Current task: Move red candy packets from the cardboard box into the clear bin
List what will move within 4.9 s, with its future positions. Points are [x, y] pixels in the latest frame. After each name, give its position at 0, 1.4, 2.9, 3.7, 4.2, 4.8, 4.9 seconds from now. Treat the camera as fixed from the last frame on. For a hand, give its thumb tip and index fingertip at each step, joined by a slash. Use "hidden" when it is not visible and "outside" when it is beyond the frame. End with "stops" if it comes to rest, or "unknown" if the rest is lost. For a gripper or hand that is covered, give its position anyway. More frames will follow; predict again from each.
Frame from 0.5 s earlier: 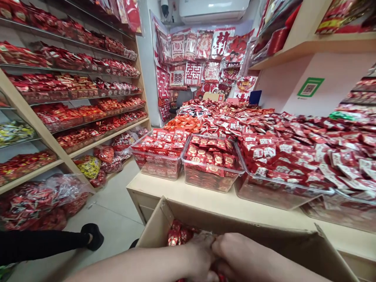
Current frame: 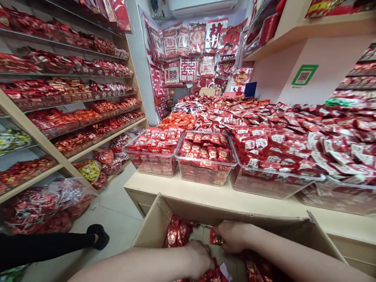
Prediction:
red candy packet: [216, 237] [207, 190] hidden hidden hidden hidden hidden
red candy packet: hidden hidden hidden [213, 200] [208, 191] [202, 193] [203, 191]
right hand: [227, 254]/[224, 243] [221, 193]/[217, 181] [219, 275]/[211, 270] [217, 192]/[220, 195] [217, 193]/[216, 192] [212, 196]/[211, 190] [211, 198]/[211, 193]

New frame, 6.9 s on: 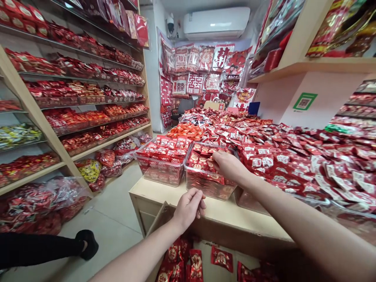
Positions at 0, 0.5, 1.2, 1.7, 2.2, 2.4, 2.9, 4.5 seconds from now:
red candy packet: hidden hidden hidden [220, 245] [228, 210] [228, 211] [221, 207] hidden
left hand: [203, 191]/[205, 199] [207, 197]/[208, 204] outside [229, 270]/[228, 255] [225, 215]/[229, 214] [221, 206]/[229, 210] [223, 212]/[217, 197] [225, 265]/[224, 261]
right hand: [216, 162]/[215, 164] [221, 165]/[216, 167] outside [230, 259]/[226, 246] [230, 212]/[230, 212] [231, 209]/[232, 212] [231, 208]/[229, 201] [235, 278]/outside

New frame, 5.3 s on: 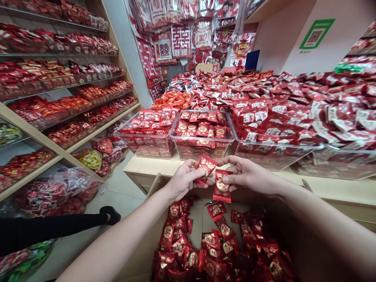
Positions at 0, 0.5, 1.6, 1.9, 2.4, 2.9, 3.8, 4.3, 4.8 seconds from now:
red candy packet: [223, 186] [219, 178] [218, 151] [209, 132] [206, 134] hidden hidden hidden hidden
red candy packet: [205, 169] [204, 169] [182, 160] [183, 162] [182, 163] [201, 170] [272, 107] [262, 120] [220, 122]
left hand: [207, 171]/[203, 168] [215, 182]/[207, 161] [192, 159]/[191, 158] [191, 160]/[190, 161] [179, 160]/[184, 158] [200, 168]/[204, 162] [200, 140]/[202, 137] [220, 131]/[218, 128] [208, 133]/[218, 128]
right hand: [222, 179]/[219, 167] [217, 177]/[219, 169] [224, 146]/[225, 147] [214, 128]/[212, 127] [207, 132]/[207, 133] [203, 164]/[206, 164] [285, 103]/[290, 102] [272, 121]/[275, 118] [229, 123]/[224, 126]

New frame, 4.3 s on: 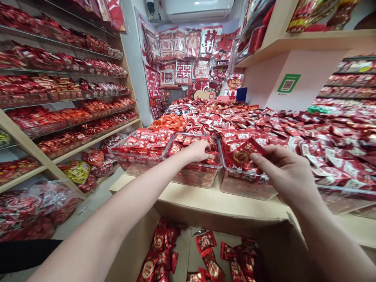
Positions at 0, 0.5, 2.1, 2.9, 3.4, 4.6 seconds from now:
red candy packet: [245, 154] [211, 150] [210, 146] hidden hidden hidden
left hand: [212, 158]/[210, 154] [200, 158]/[210, 154] [206, 157]/[210, 153] [209, 235]/[224, 238] [194, 227]/[205, 222] [201, 188]/[202, 182]
right hand: [253, 157]/[256, 154] [219, 152]/[215, 154] [215, 157]/[213, 154] unknown

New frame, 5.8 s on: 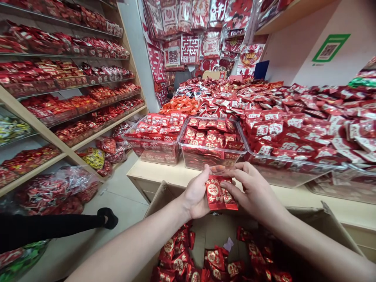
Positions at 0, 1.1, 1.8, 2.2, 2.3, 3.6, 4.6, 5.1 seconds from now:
bunch of red candy packets: [220, 193] [227, 137] [209, 133] [201, 131] [202, 131] hidden hidden hidden
red candy packet: hidden hidden hidden hidden hidden [211, 164] [201, 175] [205, 180]
left hand: [206, 163]/[222, 168] [217, 129]/[215, 131] [199, 147]/[197, 141] [197, 146]/[195, 141] [196, 145]/[195, 142] [208, 154]/[203, 147] [205, 169]/[201, 167] [212, 178]/[207, 172]
right hand: [224, 183]/[221, 179] [235, 136]/[236, 133] [217, 124]/[206, 125] [208, 142]/[200, 137] [211, 143]/[203, 136] [213, 166]/[215, 162] [216, 253]/[212, 242] [209, 276]/[198, 252]

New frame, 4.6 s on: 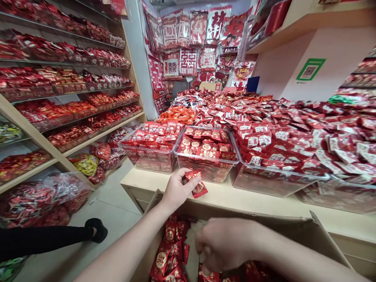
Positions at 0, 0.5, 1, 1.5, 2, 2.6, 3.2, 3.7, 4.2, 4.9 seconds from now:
red candy packet: [196, 184] [200, 189] [187, 199] [188, 204] [184, 198] [185, 200] [183, 201] [184, 208] [187, 213] [188, 215]
red candy packet: hidden hidden [185, 249] [203, 185] [198, 175] [198, 175] [195, 176] [217, 136] [217, 146] [210, 146]
left hand: [200, 178]/[197, 176] [206, 187]/[202, 181] [193, 183]/[196, 180] [201, 181]/[200, 186] [190, 171]/[205, 172] [193, 171]/[193, 175] [193, 171]/[195, 177] [194, 175]/[200, 185] [201, 182]/[205, 191] [205, 186]/[207, 193]
right hand: [210, 266]/[206, 254] outside/[193, 266] [202, 248]/[197, 244] [205, 185]/[209, 186] [208, 183]/[204, 179] [203, 182]/[206, 180] [207, 189]/[199, 184] [223, 141]/[224, 143] [219, 147]/[217, 149] [208, 145]/[207, 147]

